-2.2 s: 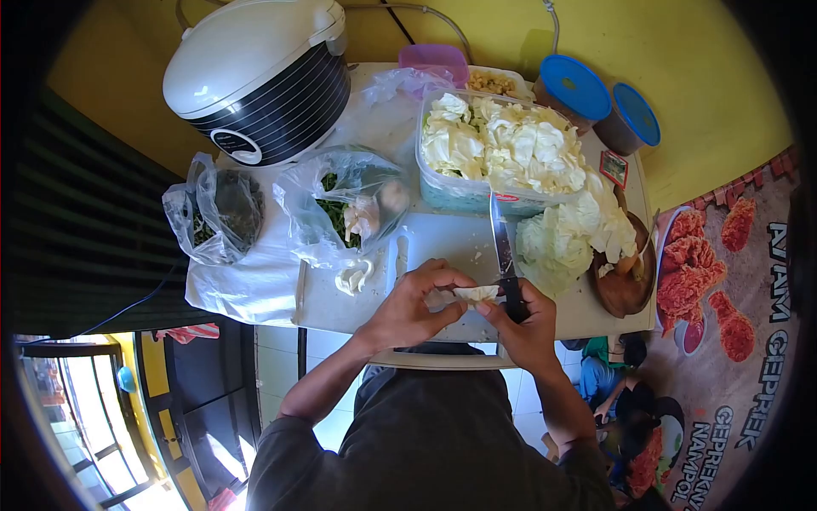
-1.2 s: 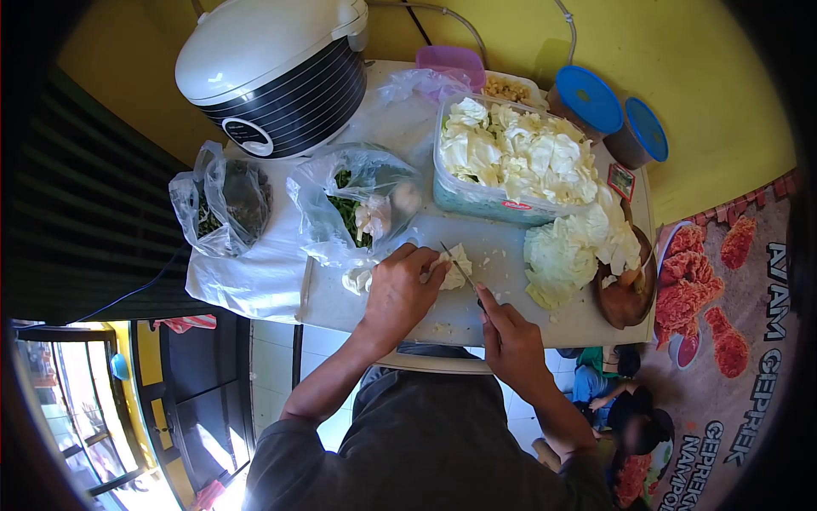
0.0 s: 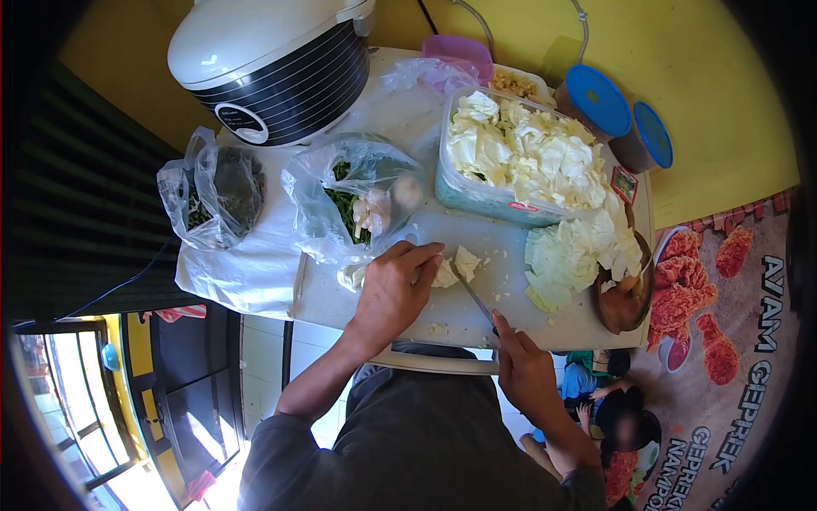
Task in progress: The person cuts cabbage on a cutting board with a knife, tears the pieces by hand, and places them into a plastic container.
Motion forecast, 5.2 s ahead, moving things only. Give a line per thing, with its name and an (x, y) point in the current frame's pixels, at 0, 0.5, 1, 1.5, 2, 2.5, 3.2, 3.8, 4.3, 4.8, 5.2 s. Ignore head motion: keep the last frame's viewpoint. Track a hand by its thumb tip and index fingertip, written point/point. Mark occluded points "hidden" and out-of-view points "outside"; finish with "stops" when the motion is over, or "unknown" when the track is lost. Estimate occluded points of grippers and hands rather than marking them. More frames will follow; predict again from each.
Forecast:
black-handled kitchen knife: (476, 299) (474, 308) (446, 286) (457, 302) (502, 288) (516, 278) (515, 273) (510, 272) (510, 276) (505, 276) (605, 294)
folded pale cabbage leaf: (452, 268) (434, 260) (436, 258) (434, 259) (443, 259) (473, 268) hidden hidden hidden hidden hidden
left hand: (438, 264)/(435, 244) (418, 275)/(420, 241) (415, 282)/(417, 265) (415, 280)/(413, 259) (432, 267)/(439, 234) (465, 275)/(469, 247) (511, 120)/(516, 88) (494, 152)/(490, 149) (583, 190)/(610, 157) (559, 194)/(579, 183) (573, 190)/(610, 169)
right hand: (503, 350)/(496, 313) (491, 351)/(488, 314) (472, 335)/(459, 295) (483, 351)/(471, 311) (514, 331)/(514, 293) (521, 323)/(527, 285) (523, 320)/(529, 282) (519, 315)/(524, 277) (520, 316)/(522, 279) (518, 322)/(520, 281) (589, 325)/(587, 317)

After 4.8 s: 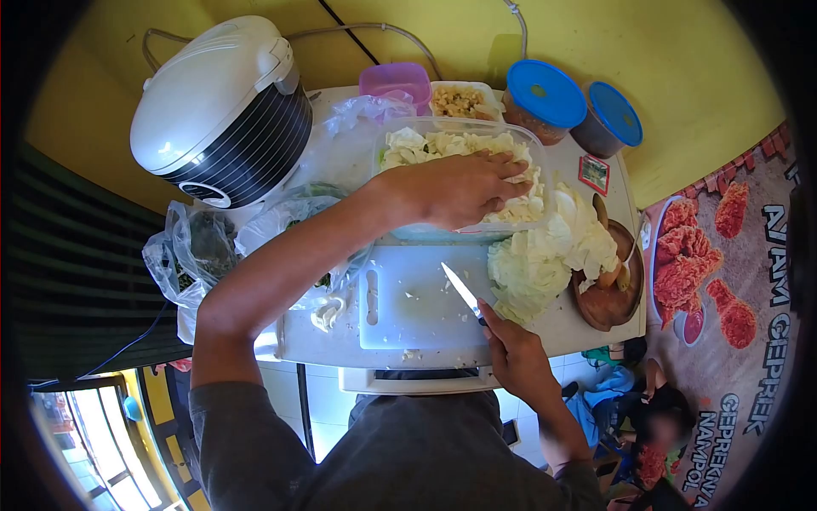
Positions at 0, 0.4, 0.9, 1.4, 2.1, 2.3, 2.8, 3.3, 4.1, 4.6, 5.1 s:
black-handled kitchen knife: (467, 296) (572, 299) (593, 179) (631, 183) (514, 259) (514, 257) (471, 273) (459, 315) (451, 309) stops
small cabbage leaf scrap: hidden hidden hidden (609, 212) (463, 307) (462, 303) (435, 296) (418, 305) (431, 295) (431, 296) (435, 300)
left hand: (503, 207)/(528, 189) (511, 202)/(550, 170) (480, 285)/(516, 260) (437, 332)/(449, 312) (449, 318)/(452, 298) (435, 306)/(439, 294) (411, 310)/(418, 299) (411, 320)/(409, 303) (417, 326)/(429, 308) stops
right hand: (488, 338)/(481, 299) (558, 333)/(556, 325) (586, 215)/(589, 207) (609, 213)/(613, 207) (467, 314)/(475, 280) (467, 308)/(474, 271) (464, 317)/(468, 272) (476, 346)/(470, 318) (484, 346)/(462, 316) (479, 347)/(457, 316) (482, 353)/(462, 321)

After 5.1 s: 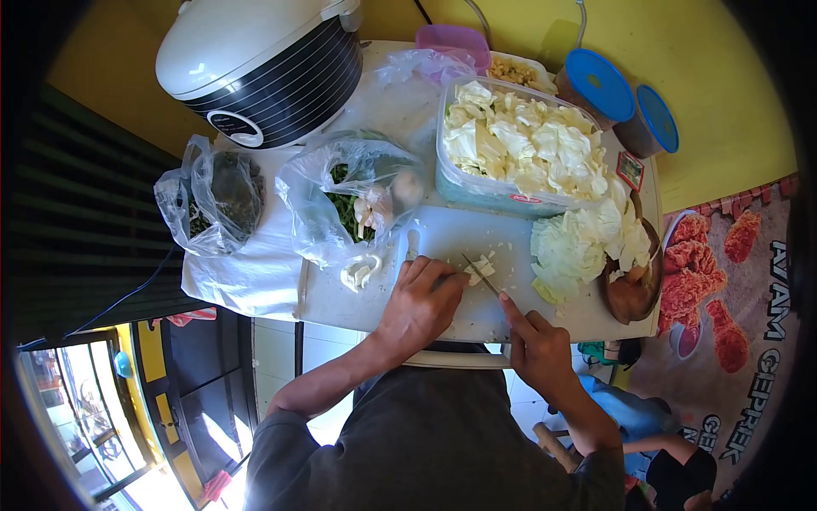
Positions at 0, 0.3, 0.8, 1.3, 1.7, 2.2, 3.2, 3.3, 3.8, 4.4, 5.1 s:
black-handled kitchen knife: (489, 284) (494, 293) (511, 281) (522, 283) (519, 287) (536, 304) (628, 161) (663, 167) (684, 213) (559, 241) (471, 287)
pale cabbage leaf piece: hidden hidden hidden hidden hidden (654, 264) hidden hidden (634, 249) (500, 304) (457, 274)
left hand: (456, 289)/(466, 278) (459, 287)/(465, 277) (465, 284)/(467, 262) (493, 275)/(490, 254) (513, 145)/(508, 111) (498, 218)/(508, 192) (450, 289)/(452, 270) (449, 289)/(450, 271) (453, 288)/(452, 269) (488, 312)/(492, 284) (441, 294)/(444, 276)
right hand: (515, 330)/(503, 294) (510, 337)/(505, 300) (527, 325)/(527, 291) (531, 320)/(534, 289) (527, 324)/(531, 291) (540, 331)/(546, 323) (614, 197)/(614, 194) (638, 196)/(632, 188) (647, 233)/(650, 228) (511, 293)/(516, 284) (491, 333)/(484, 293)

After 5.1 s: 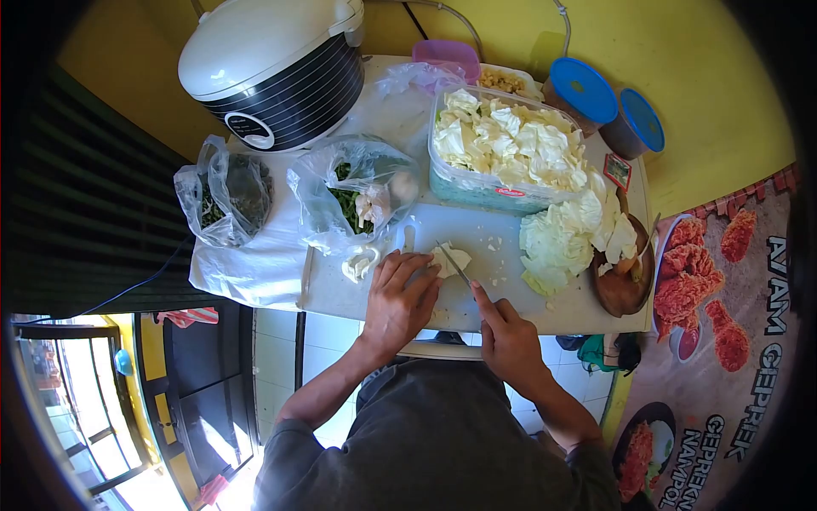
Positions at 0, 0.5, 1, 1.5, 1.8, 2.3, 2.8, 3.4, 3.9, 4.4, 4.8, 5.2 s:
black-handled kitchen knife: (463, 277) (459, 279) (457, 278) (462, 283) (487, 297) (489, 286) (502, 272) (643, 238) (658, 229) (634, 259) (543, 266) (503, 254)
pale cabbage leaf piece: (448, 261) (448, 259) (447, 257) (449, 257) (446, 259) (455, 260) (500, 211) hidden hidden hidden hidden hidden
thick ribbed cabbage leaf: (620, 239) (620, 239) (620, 239) (620, 239) (620, 239) (620, 239) (620, 239) (621, 239) (620, 243) (564, 269) (499, 275) (469, 280)
left hand: (435, 284)/(438, 267) (435, 282)/(439, 266) (435, 282)/(438, 266) (437, 280)/(439, 266) (431, 274)/(429, 254) (441, 271)/(443, 247) (484, 223)/(488, 193) (474, 161)/(476, 146) (468, 158)/(468, 151) (528, 294)/(525, 250) (493, 284)/(501, 265) (465, 272)/(465, 254)
right hand: (484, 323)/(475, 281) (478, 328)/(470, 285) (481, 333)/(467, 287) (494, 340)/(477, 296) (509, 343)/(499, 303) (511, 329)/(503, 290) (518, 317)/(514, 280) (625, 254)/(630, 247) (627, 246)/(641, 245) (566, 288)/(597, 268) (505, 304)/(513, 276) (480, 288)/(485, 265)

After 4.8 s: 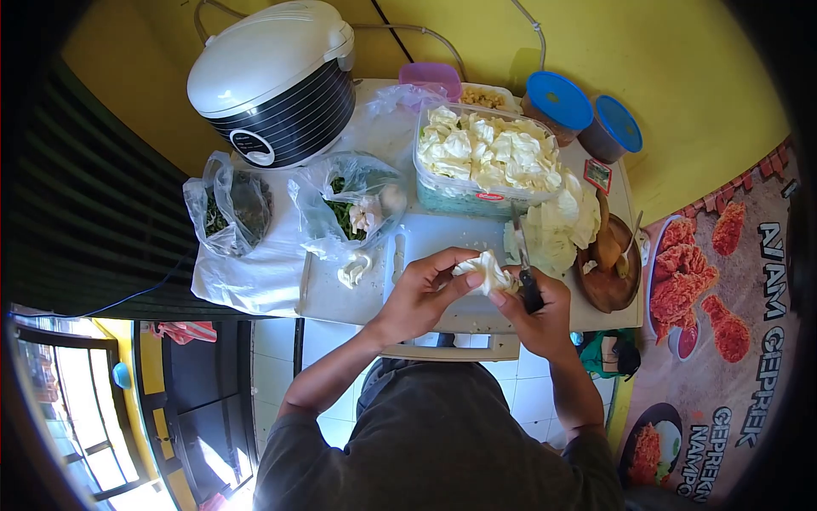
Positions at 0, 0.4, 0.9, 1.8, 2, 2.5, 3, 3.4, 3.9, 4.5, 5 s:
black-handled kitchen knife: (523, 259) (487, 253) (464, 274) (455, 277) (453, 273) (451, 265) (466, 285) (475, 296) (477, 284) (445, 276) (460, 288)
thick ribbed cabbage leaf: (484, 273) (457, 281) (442, 272) (443, 270) (442, 270) (446, 268) (446, 272) (424, 279) (434, 270) (435, 271) (425, 286)
left hand: (476, 278)/(484, 261) (451, 270)/(451, 255) (432, 263)/(427, 258) (427, 267)/(427, 258) (424, 267)/(428, 259) (427, 265)/(429, 256) (430, 267)/(431, 246) (417, 289)/(422, 272) (416, 270)/(413, 260) (416, 275)/(410, 269) (422, 282)/(423, 266)
right hand: (490, 297)/(496, 272) (466, 286)/(471, 266) (475, 314)/(475, 272) (477, 334)/(466, 285) (473, 335)/(463, 281) (475, 316)/(462, 266) (498, 339)/(486, 298) (498, 339)/(488, 300) (497, 331)/(491, 291) (476, 323)/(456, 280) (489, 334)/(476, 293)

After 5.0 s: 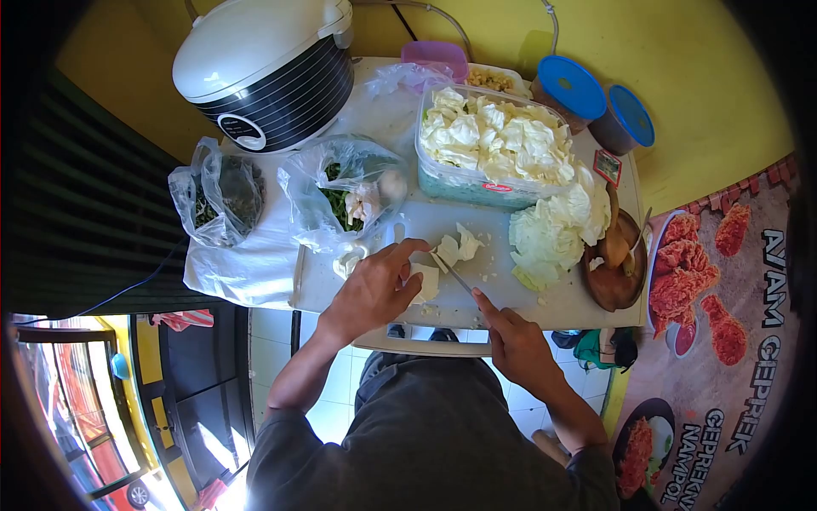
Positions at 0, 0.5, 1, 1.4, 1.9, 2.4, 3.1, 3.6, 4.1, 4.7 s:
black-handled kitchen knife: (462, 282) (459, 277) (448, 270) (444, 265) (454, 273) (467, 287) (493, 275) (471, 289) (451, 277) (445, 272)
thick ribbed cabbage leaf: (425, 280) (438, 257) (438, 253) (437, 252) (452, 251) (460, 249) (465, 251) (425, 263) stops
left hand: (422, 277)/(424, 259) (429, 272)/(422, 263) (428, 269)/(424, 260) (427, 266)/(422, 257) (432, 266)/(426, 258) (365, 272)/(365, 250) (448, 265)/(457, 236) (433, 278)/(413, 244) (419, 285)/(429, 269) (413, 290)/(423, 275)
right hand: (490, 331)/(478, 289) (479, 330)/(472, 284) (482, 316)/(465, 274) (480, 310)/(456, 267) (483, 320)/(468, 280) (497, 327)/(482, 294) (509, 319)/(504, 281) (496, 330)/(486, 295) (476, 326)/(464, 284) (478, 318)/(457, 278)

